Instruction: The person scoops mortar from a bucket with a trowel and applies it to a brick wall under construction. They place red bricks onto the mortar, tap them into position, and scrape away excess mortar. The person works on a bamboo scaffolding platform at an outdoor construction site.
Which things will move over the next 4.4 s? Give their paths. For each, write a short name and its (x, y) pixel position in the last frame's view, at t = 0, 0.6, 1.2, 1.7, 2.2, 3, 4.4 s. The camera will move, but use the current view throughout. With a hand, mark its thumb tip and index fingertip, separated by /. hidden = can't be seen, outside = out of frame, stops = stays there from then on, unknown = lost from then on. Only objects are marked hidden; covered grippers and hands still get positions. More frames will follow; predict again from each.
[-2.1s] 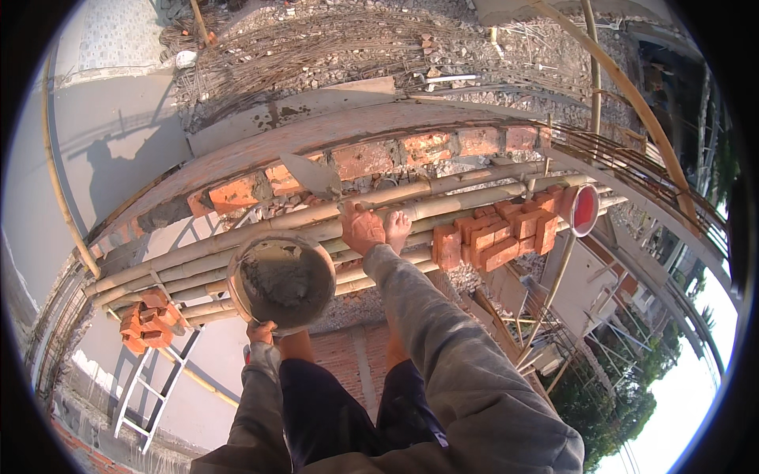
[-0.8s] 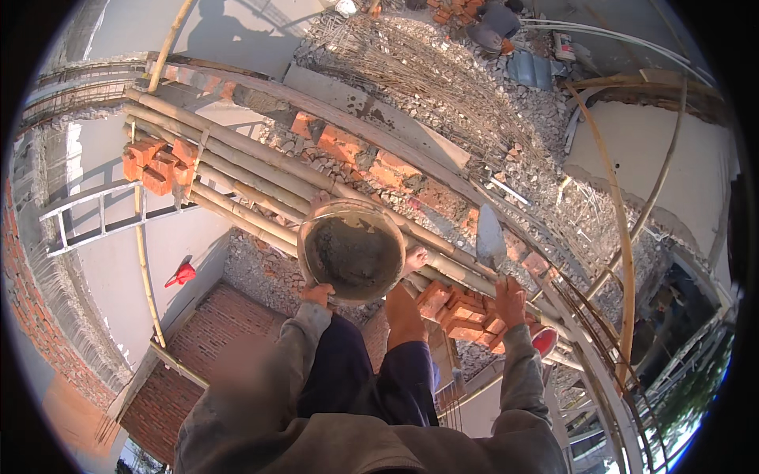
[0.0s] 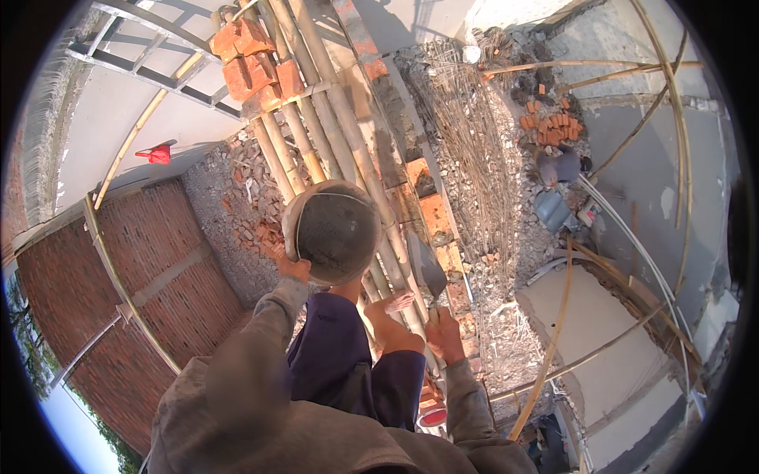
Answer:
mortar bucket: (333, 232) (324, 254) (322, 214) (322, 223) (305, 155) (305, 117) (298, 122)
metal trowel: (427, 270) (408, 261) (415, 253) (388, 215) (330, 124) (344, 149) (325, 146)
left hand: (304, 262)/(296, 250) (307, 290)/(302, 282) (299, 246)/(294, 239) (303, 254)/(298, 250) (284, 181)/(281, 174) (287, 123)/(280, 101) (285, 106)/(281, 89)
right hand: (428, 321)/(434, 313) (417, 297)/(418, 303) (427, 297)/(433, 292) (412, 269)/(416, 255) (346, 158)/(340, 139) (353, 157)/(350, 147) (332, 147)/(342, 148)

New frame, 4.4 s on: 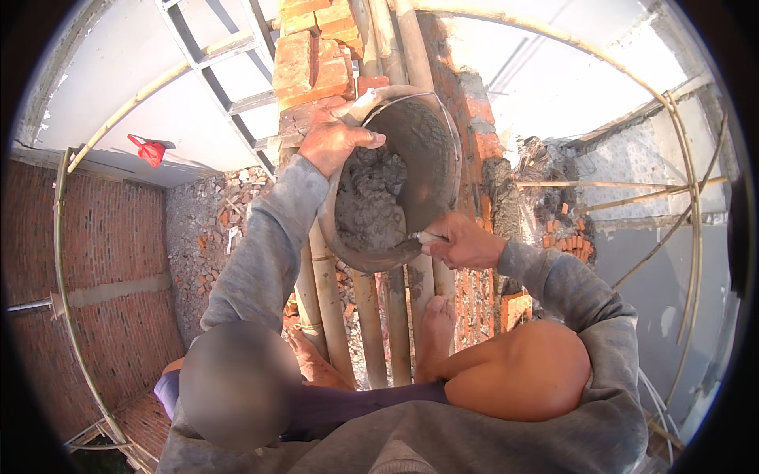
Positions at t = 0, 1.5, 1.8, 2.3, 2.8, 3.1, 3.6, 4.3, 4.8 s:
mortar bucket: (389, 180) (389, 178) (396, 172) (407, 186) (362, 180) (371, 182) (393, 182) (406, 180) (403, 178)
metal trowel: (413, 242) (410, 193) (418, 163) (432, 174) (380, 177) (390, 146) (419, 149) (420, 202) (407, 204)
left hand: (379, 139)/(379, 106) (385, 116)/(380, 91) (393, 113)/(385, 105) (419, 129)/(411, 118) (318, 134)/(317, 119) (341, 135)/(338, 113) (387, 119)/(381, 103) (403, 124)/(394, 101) (375, 119)/(367, 97)
right hand: (429, 248)/(441, 255) (482, 215)/(479, 207) (476, 186)/(469, 173) (477, 176)/(476, 169) (446, 200)/(452, 193) (445, 165)/(442, 158) (470, 182)/(471, 182) (466, 220)/(476, 219) (448, 229)/(460, 238)

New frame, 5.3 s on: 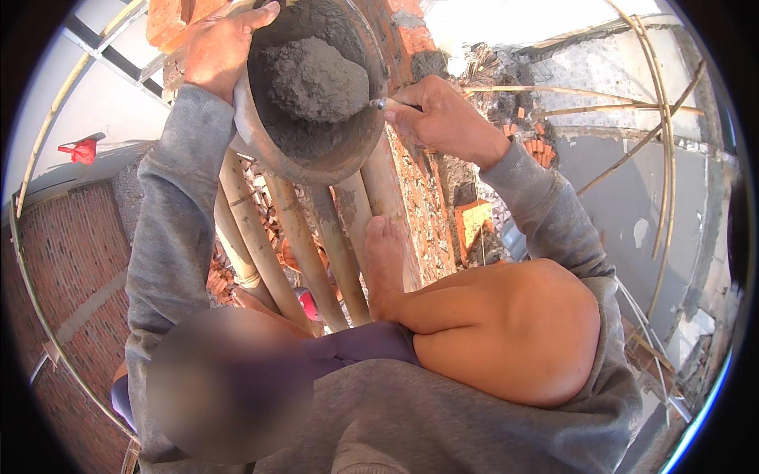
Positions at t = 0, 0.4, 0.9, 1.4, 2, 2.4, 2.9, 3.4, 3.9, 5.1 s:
mortar bucket: (310, 89) (292, 81) (285, 82) (280, 83) (281, 85) (282, 86) (303, 86) (316, 102) (293, 89) (268, 100)
metal trowel: (338, 89) (338, 98) (494, 21) (444, 41) (433, 37) (450, 63) (404, 62) (342, 149) (336, 133) (459, 29)
left hand: (266, 15)/(267, 2) (235, 32)/(228, 18) (220, 36)/(223, 23) (210, 44)/(214, 33) (209, 49)/(213, 36) (211, 41)/(212, 30) (265, 41)/(266, 19) (308, 48)/(303, 24) (228, 48)/(224, 36) (186, 72)/(192, 63)
right hand: (390, 113)/(416, 136) (408, 137)/(431, 163) (529, 97)/(526, 111) (450, 83)/(455, 83) (442, 84)/(445, 76) (451, 110)/(454, 102) (514, 139)/(499, 109) (400, 164)/(409, 156) (411, 183)/(427, 199) (486, 39)/(489, 50)

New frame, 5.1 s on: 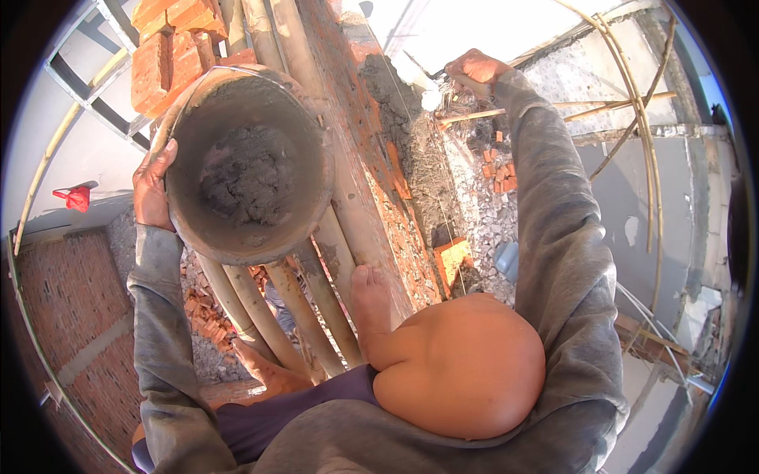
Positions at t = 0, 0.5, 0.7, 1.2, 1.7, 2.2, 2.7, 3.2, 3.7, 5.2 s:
mortar bucket: (247, 166) (240, 168) (240, 169) (248, 168) (251, 184) (257, 175) (252, 177) (246, 169) (243, 167) (200, 173)
metal trowel: (422, 71) (477, 189) (491, 236) (485, 177) (416, 218) (421, 244) (419, 217) (394, 117) (413, 154) (454, 201)
left hand: (169, 143)/(175, 131) (155, 152)/(168, 143) (157, 151)/(169, 142) (161, 147)/(172, 140) (167, 147)/(180, 150) (159, 152)/(171, 141) (163, 147)/(175, 135) (168, 148)/(173, 144) (164, 149)/(172, 143) (145, 183)/(145, 171)
right hand: (449, 77)/(453, 87) (485, 189)/(497, 199) (499, 237)/(506, 250) (534, 202)/(527, 198) (468, 188)/(483, 182) (471, 217)/(460, 220) (460, 189)/(448, 193) (450, 100)/(429, 99) (470, 139)/(460, 134) (466, 229)/(462, 224)

